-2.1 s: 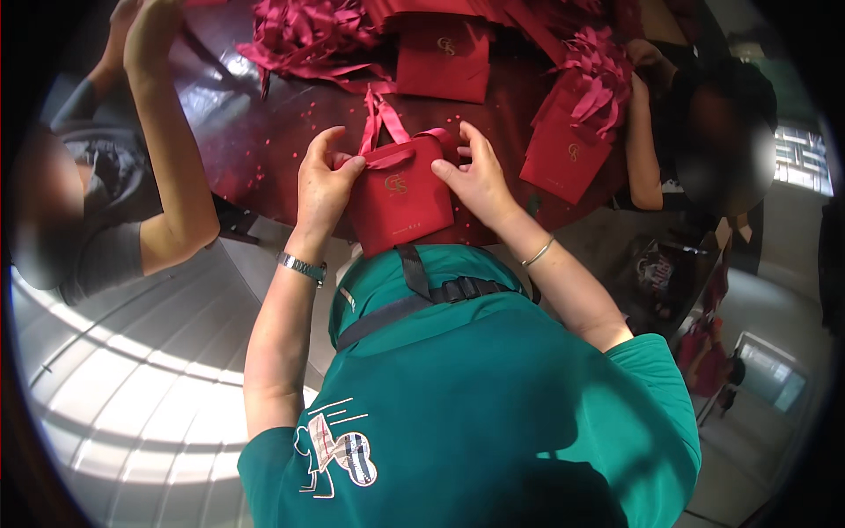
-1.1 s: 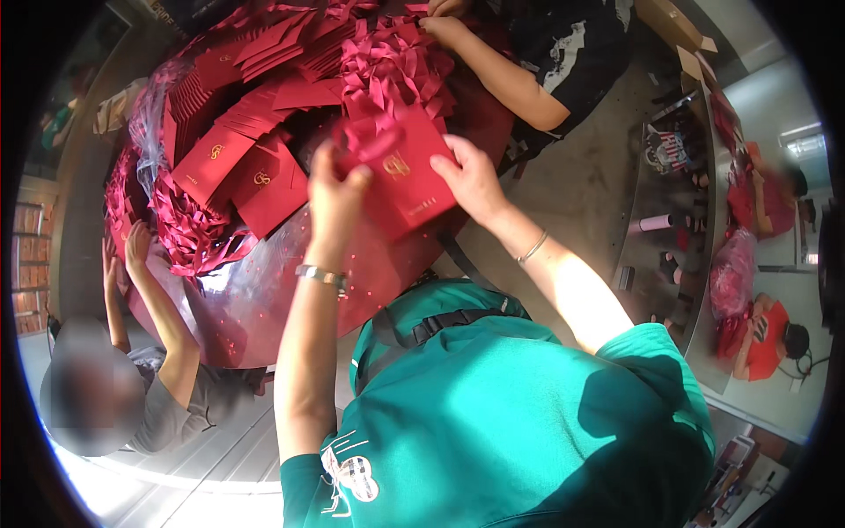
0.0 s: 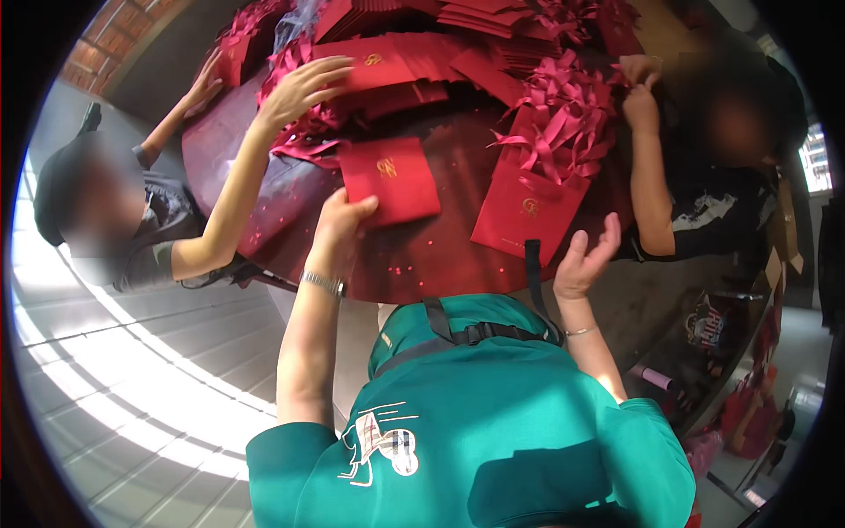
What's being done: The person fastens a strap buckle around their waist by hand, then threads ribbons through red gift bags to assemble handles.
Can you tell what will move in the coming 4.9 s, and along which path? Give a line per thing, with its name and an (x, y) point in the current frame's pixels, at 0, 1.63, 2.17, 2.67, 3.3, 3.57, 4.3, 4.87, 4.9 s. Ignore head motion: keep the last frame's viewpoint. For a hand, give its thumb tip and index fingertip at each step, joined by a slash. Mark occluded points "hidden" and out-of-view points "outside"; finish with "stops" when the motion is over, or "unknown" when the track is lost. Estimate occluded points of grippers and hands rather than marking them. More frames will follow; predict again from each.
red gift bag with gold logo: (389, 181) (354, 255) (349, 251) (337, 254) (347, 264) (333, 260) (341, 254) stops
pink satin ribbon: hidden (335, 154) (343, 165) (315, 182) (335, 178) (332, 182) (337, 203) (386, 229) (390, 229)
left hand: (374, 195)/(372, 186) (353, 223)/(350, 215) (348, 220)/(354, 214) (341, 219)/(348, 216) (339, 218)/(348, 212) (335, 218)/(344, 217) (304, 182)/(314, 186) (305, 230)/(308, 222) (304, 232)/(306, 222)
right hand: (578, 230)/(605, 214) (374, 148)/(365, 150) (411, 174)/(405, 166) (348, 227)/(351, 222) (356, 212)/(360, 200) (343, 232)/(345, 210) (359, 235)/(352, 202) (425, 258)/(424, 230) (434, 262)/(432, 237)

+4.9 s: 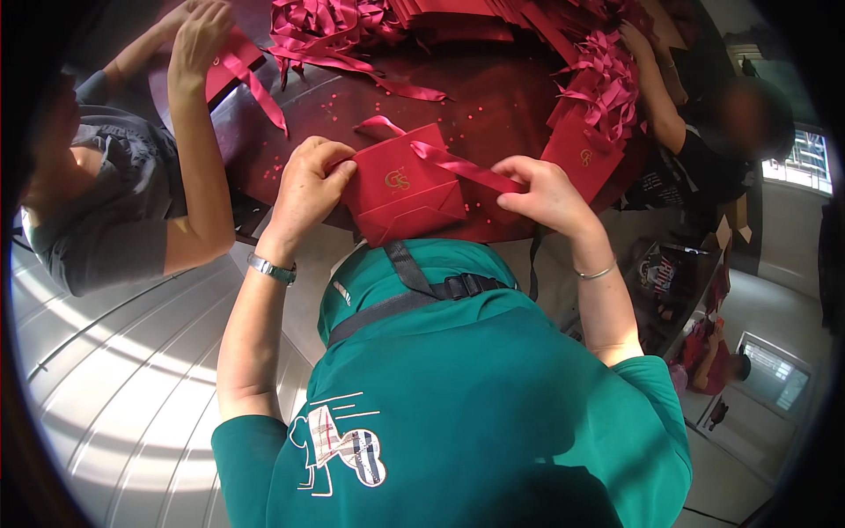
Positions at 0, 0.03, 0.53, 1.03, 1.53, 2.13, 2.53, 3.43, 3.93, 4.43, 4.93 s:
red gift bag with gold logo: (403, 186) (402, 185) (395, 184) (383, 195) (378, 197) (375, 199) (371, 191) (378, 202) (409, 191) (422, 191) (426, 191)
pink satin ribbon: (453, 164) (456, 164) (458, 162) (388, 137) (381, 129) (361, 123) (356, 135) (361, 170) (389, 151) (347, 112) (370, 114)
left hand: (350, 162)/(350, 152) (347, 164)/(347, 152) (341, 173)/(344, 166) (351, 174)/(354, 164) (354, 170)/(356, 171) (346, 181)/(347, 181) (341, 174)/(348, 185) (332, 142)/(331, 139) (354, 140)/(359, 125) (398, 146)/(406, 136) (411, 153)/(409, 144)
right hand: (504, 197)/(496, 168) (511, 201)/(503, 176) (547, 211)/(527, 167) (385, 190)/(381, 182) (374, 168)/(382, 167) (362, 183)/(370, 158) (355, 214)/(352, 177) (368, 177)/(382, 173) (399, 116)/(394, 114) (410, 111)/(422, 113) (421, 101)/(430, 106)

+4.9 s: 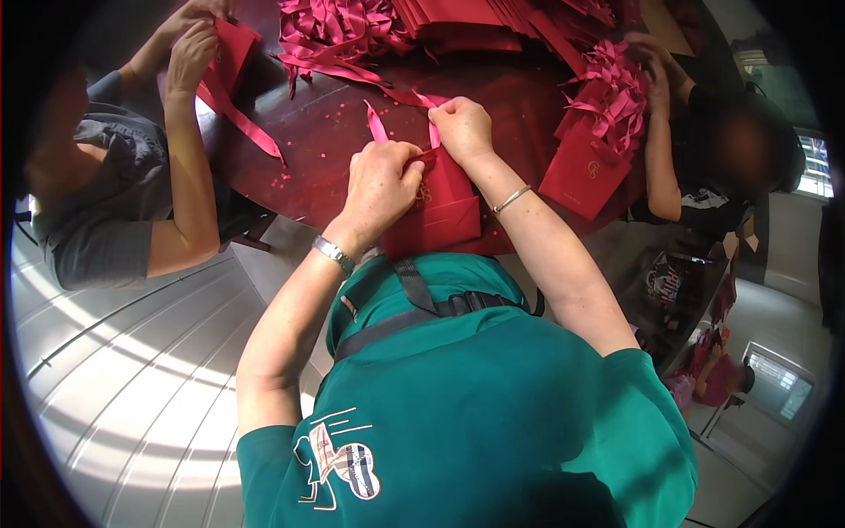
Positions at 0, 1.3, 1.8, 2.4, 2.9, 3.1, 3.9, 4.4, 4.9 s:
red gift bag with gold logo: (432, 203) (408, 202) (413, 209) (402, 213) (403, 214) (409, 222) (391, 220) (399, 213) (396, 206)
pink satin ribbon: (376, 125) (378, 131) (411, 127) (402, 136) (401, 136) (401, 138) (402, 137) (420, 137) (392, 142)
pink satin ribbon: (412, 98) (509, 133) (500, 155) (460, 144) (459, 139) (454, 133) (446, 138) (406, 160) (447, 167)
left hand: (417, 165)/(415, 156) (335, 150)/(338, 126) (407, 166)/(407, 157) (398, 169)/(402, 165) (397, 171)/(397, 164) (403, 174)/(405, 163) (392, 168)/(393, 164) (370, 123)/(372, 119) (354, 180)/(356, 165)
right hand: (427, 112)/(436, 116) (555, 136)/(553, 113) (539, 158)/(540, 139) (420, 177)/(425, 174) (419, 173)/(422, 170) (422, 168)/(423, 167) (407, 188)/(409, 155) (428, 161)/(431, 165) (463, 119)/(454, 111)

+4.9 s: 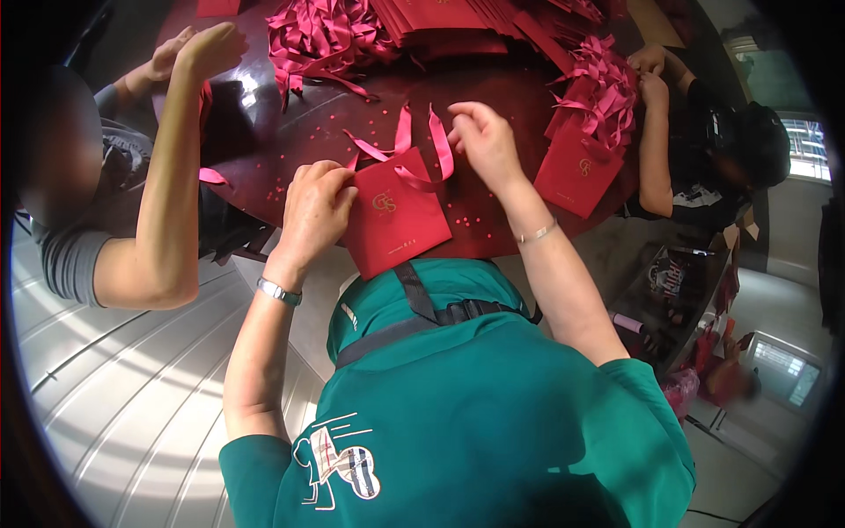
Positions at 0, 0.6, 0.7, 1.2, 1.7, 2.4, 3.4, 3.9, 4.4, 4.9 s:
red gift bag with gold logo: (389, 213) (381, 210) (382, 211) (383, 215) (377, 221) (360, 222) (358, 216) (362, 216) (349, 163) (358, 160)
pink satin ribbon: (384, 149) (361, 150) (361, 151) (356, 154) (359, 155) (341, 153) (342, 146) (346, 140) (294, 147) (302, 152)
pink satin ribbon: (436, 172) (454, 177) (459, 190) (388, 229) (404, 231) (368, 193) (380, 163) (372, 213) (349, 134) (363, 134)
left hand: (348, 188)/(350, 173) (336, 194)/(336, 181) (335, 194)/(336, 183) (337, 195)/(337, 183) (332, 203)/(340, 186) (330, 205)/(336, 193) (333, 198)/(337, 183) (329, 202)/(329, 176) (323, 182)/(336, 185) (346, 202)/(347, 194)
right hand: (454, 124)/(446, 116) (494, 119)/(494, 120) (519, 154)/(520, 144) (413, 306)/(433, 295) (400, 326)/(383, 308) (349, 231)/(347, 198) (350, 196)/(357, 193) (343, 192)/(350, 195) (348, 179)/(349, 161) (358, 190)/(344, 170)

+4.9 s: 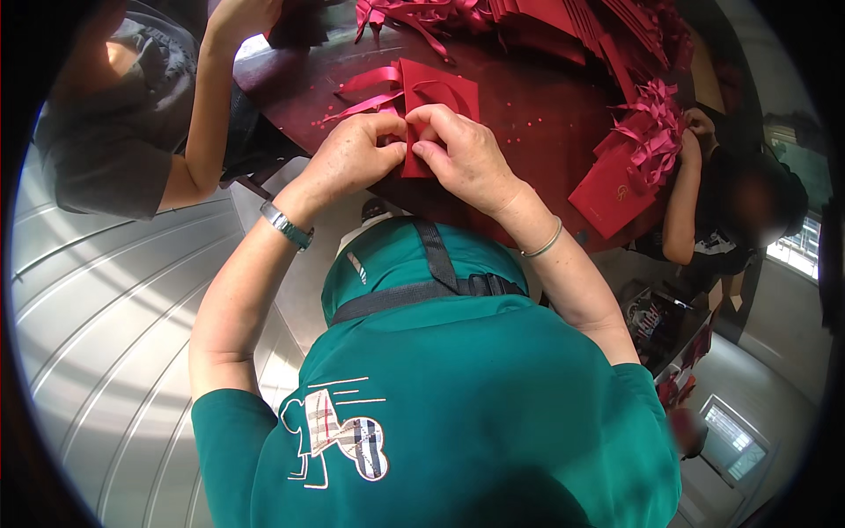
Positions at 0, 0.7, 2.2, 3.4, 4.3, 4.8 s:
red gift bag with gold logo: (436, 112) (452, 179) (484, 195) (480, 212) (652, 222) (587, 204)
pink satin ribbon: (370, 87) (425, 94) hidden hidden hidden hidden
pink satin ribbon: (441, 90) (401, 130) (398, 125) hidden hidden hidden
left hand: (399, 152)/(401, 145) (349, 113)/(363, 104) (488, 147)/(480, 139) (465, 143)/(468, 143) (662, 183)/(675, 133) (588, 178)/(596, 135)
right hand: (420, 144)/(413, 118) (456, 142)/(457, 136) (478, 121)/(483, 119) (518, 168)/(515, 155) (674, 223)/(689, 209) (607, 203)/(640, 200)

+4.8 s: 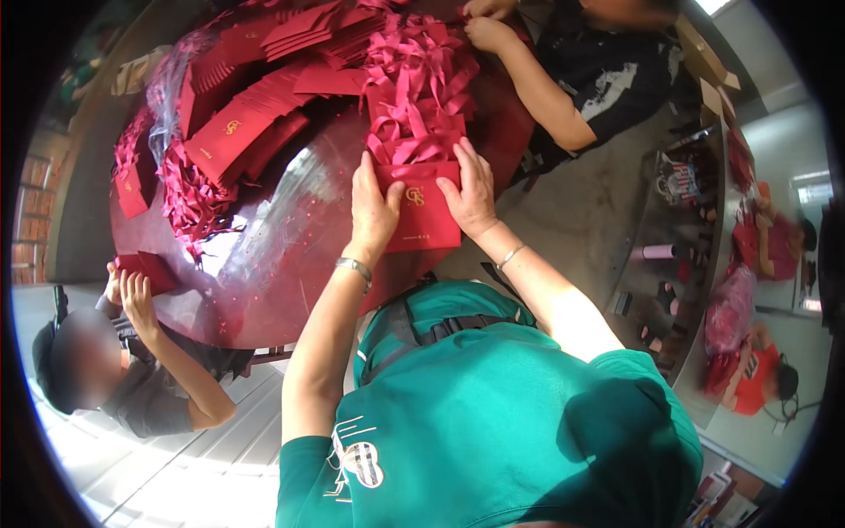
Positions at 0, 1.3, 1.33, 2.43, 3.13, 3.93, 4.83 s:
red gift bag with gold logo: (419, 206) (396, 125) (397, 128) (395, 145) (409, 154) (413, 208) (407, 217)
stack of red gift bags with ribbon handles: (417, 139) (404, 76) (405, 77) (404, 91) (416, 89) (416, 137) (413, 159)
loose pink ribbons: hidden hidden hidden hidden outside outside (447, 29)
left hand: (399, 186)/(362, 154) (378, 149)/(352, 126) (379, 154)/(351, 128) (389, 160)/(361, 136) (412, 164)/(356, 126) (408, 210)/(357, 156) (399, 206)/(352, 178)
right hand: (442, 181)/(462, 144) (420, 144)/(444, 97) (421, 146)/(446, 100) (463, 62)/(472, 49) (449, 67)/(455, 77) (450, 103)/(440, 93) (464, 98)/(474, 78)

